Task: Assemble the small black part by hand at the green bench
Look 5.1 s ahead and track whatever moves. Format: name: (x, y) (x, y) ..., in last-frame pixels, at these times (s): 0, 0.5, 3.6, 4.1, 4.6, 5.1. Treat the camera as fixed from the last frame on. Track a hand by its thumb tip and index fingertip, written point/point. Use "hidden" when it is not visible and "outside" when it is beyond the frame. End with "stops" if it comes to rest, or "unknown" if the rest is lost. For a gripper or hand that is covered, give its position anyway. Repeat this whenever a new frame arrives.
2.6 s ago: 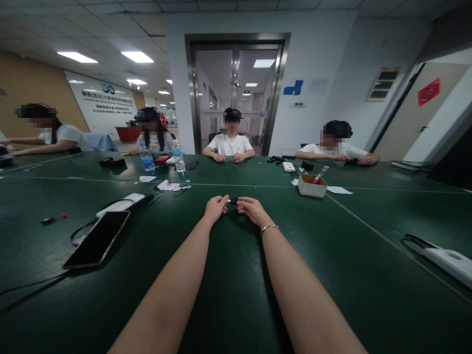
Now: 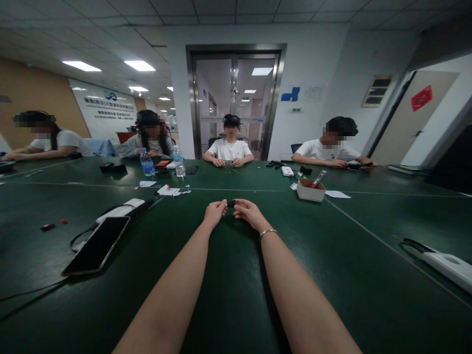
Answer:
left hand: (234, 201)/(234, 210) (232, 199)/(231, 213) (259, 198)/(264, 197) (233, 204)/(235, 208) stops

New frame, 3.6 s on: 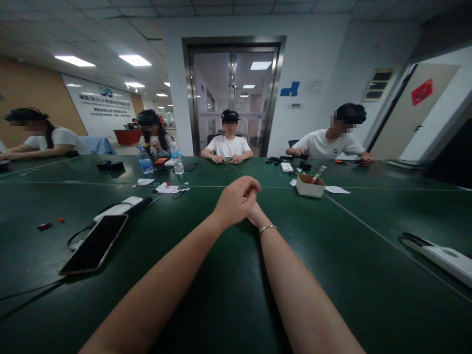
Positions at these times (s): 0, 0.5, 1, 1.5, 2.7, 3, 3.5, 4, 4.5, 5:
left hand: (258, 194)/(264, 194) (232, 201)/(234, 205) stops

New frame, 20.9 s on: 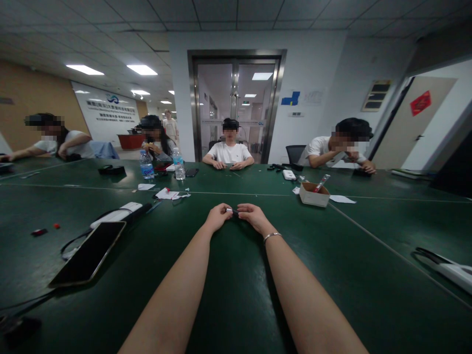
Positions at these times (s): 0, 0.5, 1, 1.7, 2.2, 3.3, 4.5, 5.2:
left hand: (240, 214)/(240, 211) (241, 214)/(241, 212) (240, 210)/(238, 207) (241, 209)/(240, 213) (239, 204)/(237, 219) (238, 203)/(236, 218) (234, 201)/(234, 216) (238, 205)/(236, 218)

